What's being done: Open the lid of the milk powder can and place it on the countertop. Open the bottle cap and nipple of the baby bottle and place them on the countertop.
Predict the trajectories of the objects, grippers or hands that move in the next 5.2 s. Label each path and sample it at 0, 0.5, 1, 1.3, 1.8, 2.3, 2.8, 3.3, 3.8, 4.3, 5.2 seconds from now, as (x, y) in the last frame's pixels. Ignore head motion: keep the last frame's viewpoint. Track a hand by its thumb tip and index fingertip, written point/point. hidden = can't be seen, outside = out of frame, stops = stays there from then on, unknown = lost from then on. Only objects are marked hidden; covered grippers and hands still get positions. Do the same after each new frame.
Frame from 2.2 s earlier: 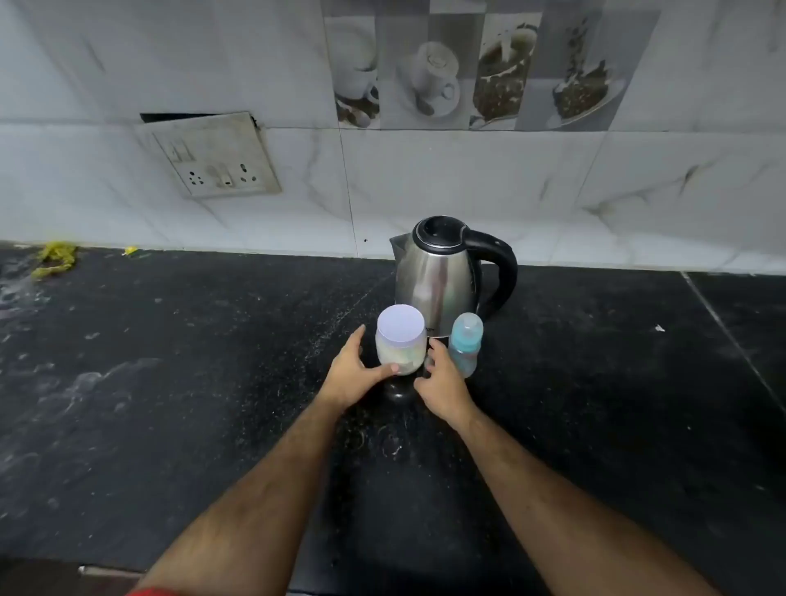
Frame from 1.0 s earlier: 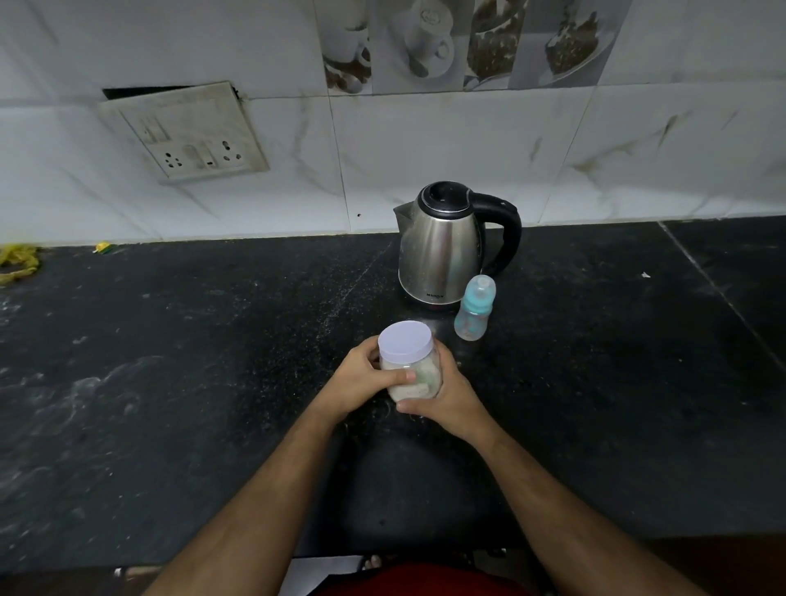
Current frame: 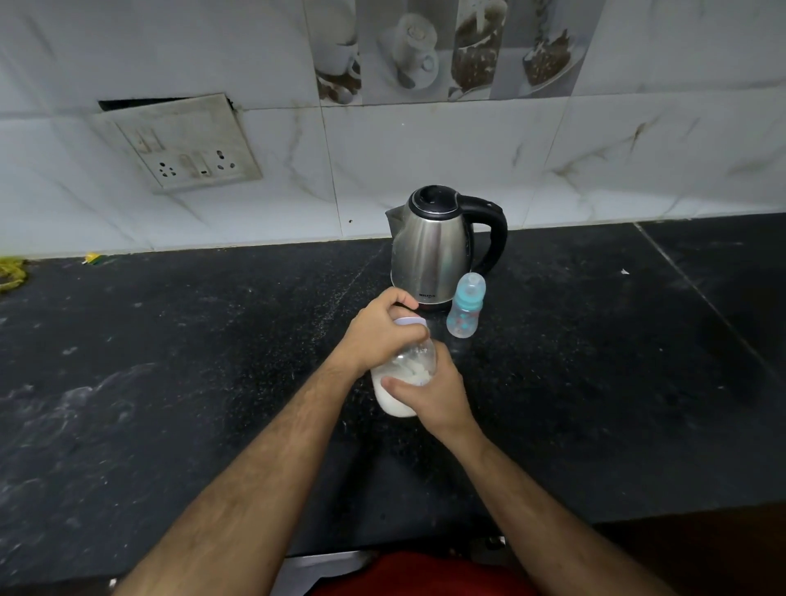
clear jar of milk powder: (404, 375) (400, 375) (397, 378) (397, 374) (388, 374) (408, 361) (412, 357) (412, 360) (392, 360) (345, 355) (345, 357)
lavender jar lid: (410, 323) (400, 327) (385, 340) (388, 336) (385, 340) (359, 327) (331, 330) (326, 329) stops
small mint-green scoop: hidden hidden hidden hidden hidden (402, 354) (405, 350) (405, 353) hidden hidden (341, 346)
left hand: (427, 334)/(421, 311) (434, 330)/(409, 304) (391, 364)/(372, 306) (398, 357)/(373, 307) (408, 361)/(394, 310) (360, 308)/(365, 308) (328, 337)/(320, 329) (323, 330)/(297, 329) (357, 370)/(361, 353) (320, 375)/(327, 345) (424, 383)/(424, 372)
right hand: (382, 384)/(412, 344) (371, 398)/(407, 338) (374, 402)/(406, 345) (371, 393)/(407, 343) (369, 405)/(397, 352) (390, 395)/(419, 345) (394, 388)/(423, 338) (394, 394)/(420, 345) (376, 393)/(396, 346) (327, 386)/(351, 338) (455, 364)/(462, 348)

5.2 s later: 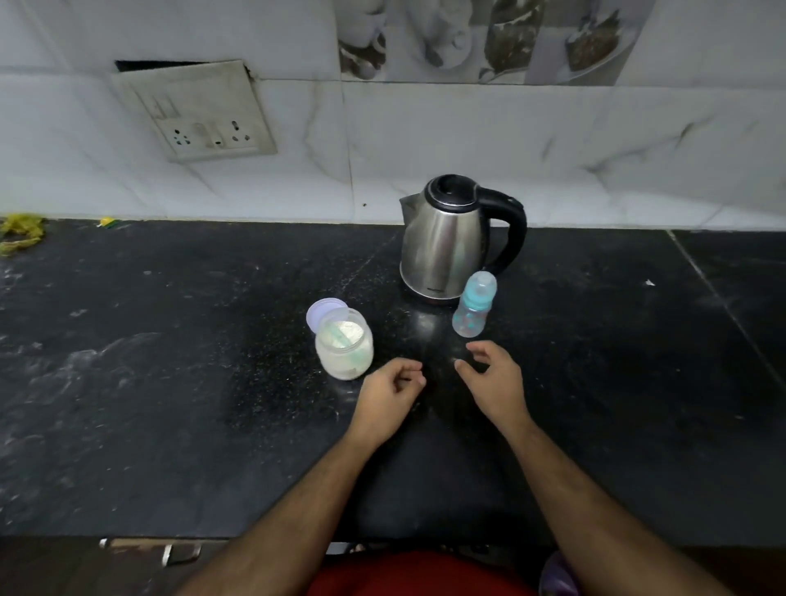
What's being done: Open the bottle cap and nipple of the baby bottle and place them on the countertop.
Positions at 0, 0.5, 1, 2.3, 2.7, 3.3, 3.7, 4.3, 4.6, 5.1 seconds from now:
clear baby bottle with teal print: (470, 320) (470, 320) (474, 330) (512, 406) (534, 400) (553, 380) (548, 375) (503, 380) (495, 378) (496, 366)
clear dome bottle cap: (481, 285) (481, 285) (482, 294) (513, 353) (506, 324) (500, 327) (507, 330) stops
bottle nipple with teal ring: (478, 299) (478, 299) (480, 309) (513, 375) (539, 362) (562, 345) (556, 340) (502, 328) (492, 330) (490, 331)
left hand: (422, 381)/(423, 370) (470, 323)/(456, 293) (476, 327)/(468, 301) (512, 367)/(504, 356) (506, 335)/(495, 322) (499, 344)/(491, 319) (507, 321)/(488, 302) (527, 340)/(536, 337) (518, 343)/(529, 342) (515, 325)/(511, 332)
right hand: (457, 364)/(465, 349) (496, 331)/(502, 298) (485, 336)/(479, 312) (493, 408)/(506, 385) (518, 397)/(537, 371) (539, 377)/(561, 354) (533, 373)/(553, 348) (489, 395)/(479, 369) (482, 393)/(474, 371) (483, 385)/(491, 368)

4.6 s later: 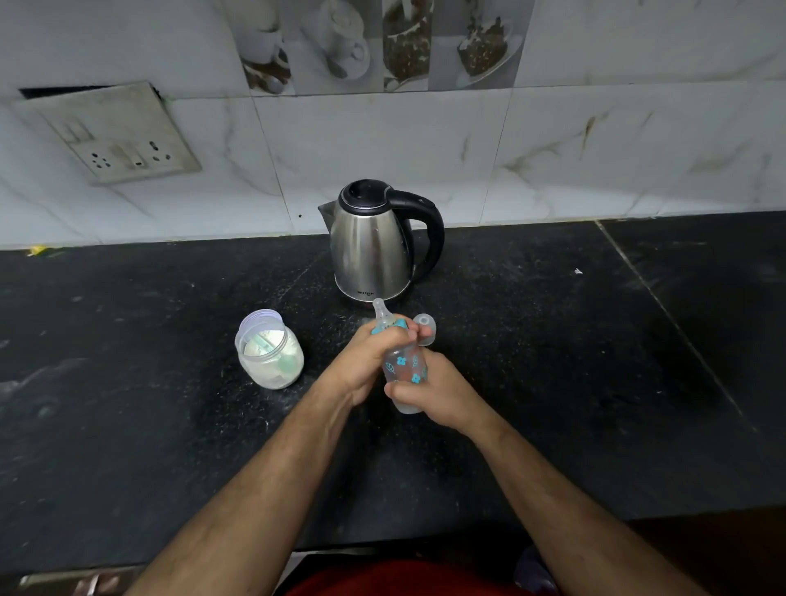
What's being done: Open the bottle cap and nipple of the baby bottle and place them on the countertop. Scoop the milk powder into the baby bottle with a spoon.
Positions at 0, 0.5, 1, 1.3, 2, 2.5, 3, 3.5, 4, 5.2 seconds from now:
clear baby bottle with teal print: (405, 372) (411, 361) (417, 357) (413, 357) (407, 361) (409, 363) (429, 360) (444, 360) (449, 363) (338, 375)
bottle nipple with teal ring: (388, 324) (393, 325) (408, 321) (396, 320) (390, 323) (394, 324) (374, 316) (382, 322) (384, 329) (379, 334)
left hand: (416, 335)/(424, 333) (410, 318)/(416, 325) (403, 333)/(397, 315) (417, 328)/(400, 303) (411, 325)/(397, 297) (407, 335)/(406, 324) (393, 325)/(382, 313) (395, 336)/(379, 311) (392, 346)/(376, 314) (316, 397)/(327, 374)
right hand: (387, 387)/(383, 367) (394, 380)/(405, 364) (399, 370)/(422, 351) (394, 371)/(416, 353) (386, 380)/(408, 364) (389, 380)/(407, 360) (404, 377)/(432, 348) (419, 380)/(443, 351) (425, 383)/(447, 351) (330, 396)/(338, 365)

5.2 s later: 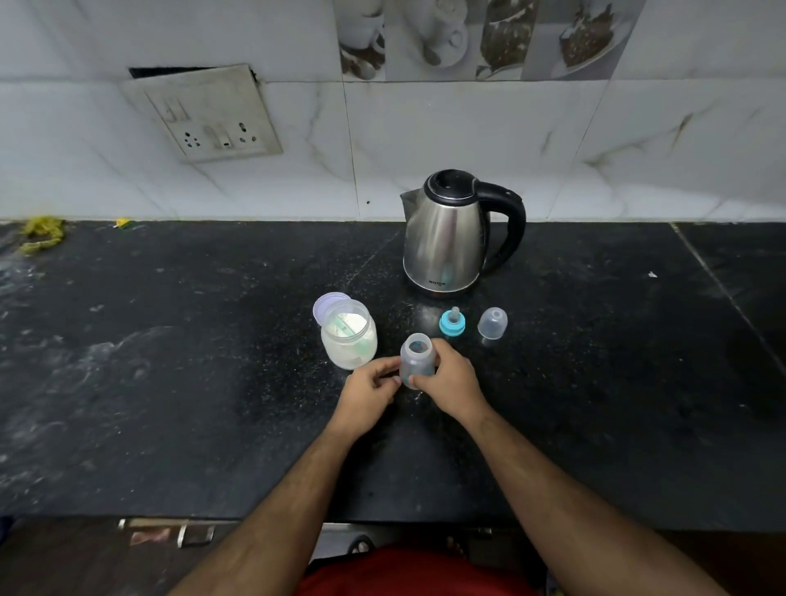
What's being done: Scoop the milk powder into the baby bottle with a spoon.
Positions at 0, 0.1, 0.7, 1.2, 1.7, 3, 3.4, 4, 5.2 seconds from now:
clear jar of milk powder: (349, 337) (349, 337) (349, 337) (349, 331) (358, 338) (369, 335) (370, 333) (365, 331) (355, 333)
small mint-green scoop: (345, 327) (345, 327) (345, 327) hidden hidden hidden hidden (371, 317) (390, 304)
left hand: (395, 381)/(405, 360) (396, 380)/(406, 358) (344, 375)/(327, 363) (366, 360)/(338, 316) (365, 365)/(355, 312) (372, 364)/(365, 307) (370, 363)/(365, 306) (368, 363)/(364, 306) (367, 368)/(324, 313)
right hand: (410, 381)/(417, 352) (409, 379)/(418, 351) (443, 340)/(439, 328) (369, 308)/(361, 307) (350, 323)/(356, 323) (362, 313)/(368, 310) (377, 312)/(379, 309) (388, 300)/(388, 308) (416, 303)/(412, 308)

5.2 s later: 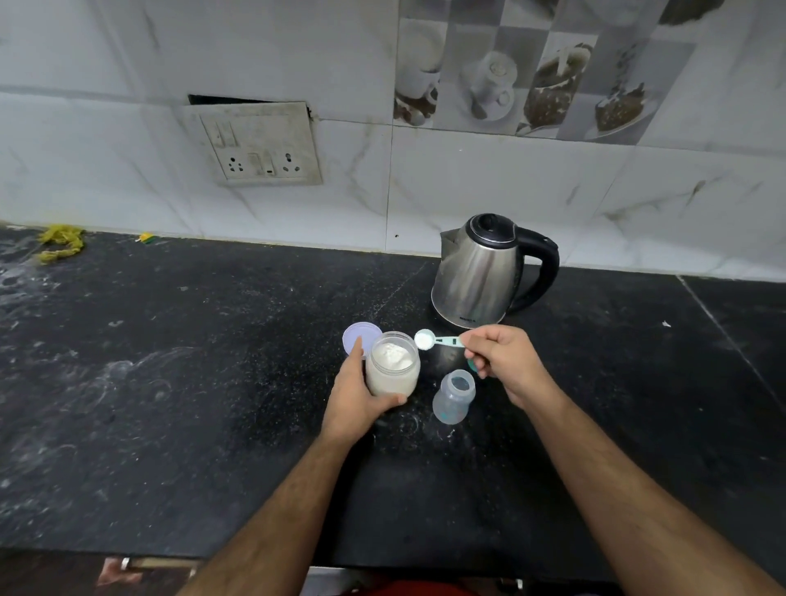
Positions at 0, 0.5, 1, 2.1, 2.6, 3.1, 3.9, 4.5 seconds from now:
clear jar of milk powder: (393, 366) (394, 368) (394, 368) (394, 368) (394, 369) (393, 366) (380, 353) (380, 353)
small mint-green scoop: (436, 340) (481, 377) (472, 385) (476, 362) (401, 359) (408, 355) (392, 341) (392, 341)
left hand: (406, 403)/(361, 344) (460, 428)/(435, 379) (464, 412)/(451, 375) (430, 412)/(417, 394) (395, 391)/(367, 357) (395, 386)/(375, 351) (380, 389)/(366, 371) (473, 408)/(454, 374)
right hand: (462, 341)/(460, 345) (510, 381)/(504, 383) (493, 399)/(489, 394) (504, 369)/(498, 366) (416, 339)/(411, 351) (429, 349)/(418, 356) (446, 334)/(427, 325) (535, 358)/(523, 348)

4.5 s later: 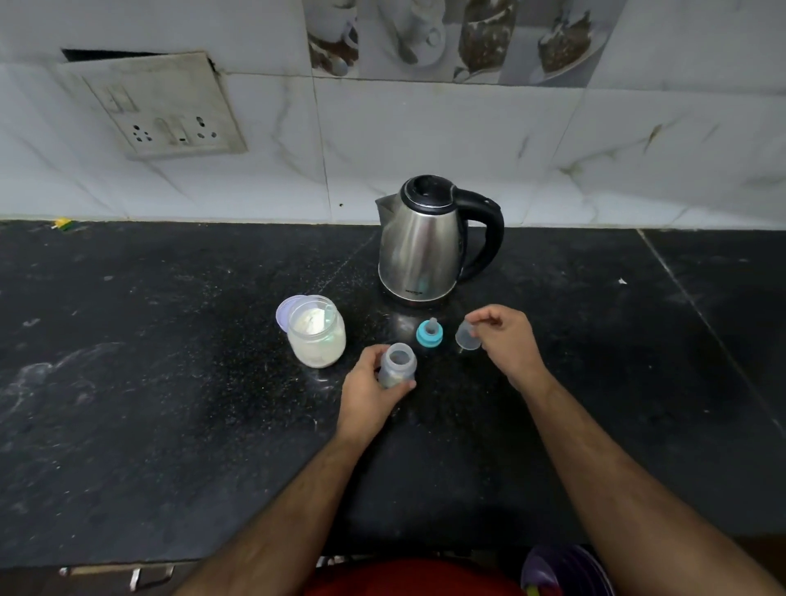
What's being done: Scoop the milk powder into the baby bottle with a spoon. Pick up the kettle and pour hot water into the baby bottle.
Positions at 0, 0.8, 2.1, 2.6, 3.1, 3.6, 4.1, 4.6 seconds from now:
clear baby bottle with teal print: (397, 367) (398, 347) (398, 346) (394, 355) (398, 368) (398, 367) (401, 366) (395, 363)
steel kettle with black handle: (422, 241) (422, 241) (498, 237) (510, 359) (509, 355) (507, 349) (514, 343) (517, 332)
left hand: (414, 386)/(393, 352) (416, 360)/(394, 335) (412, 367)/(393, 343) (407, 375)/(391, 346) (411, 389)/(402, 349) (408, 388)/(404, 349) (412, 387)/(405, 349) (406, 385)/(398, 349)
right hand: (477, 329)/(464, 320) (477, 240)/(477, 230) (578, 232)/(588, 231) (585, 341)/(592, 345) (576, 319)/(578, 322) (550, 297)/(572, 309) (546, 282)/(570, 291) (552, 266)/(576, 276)

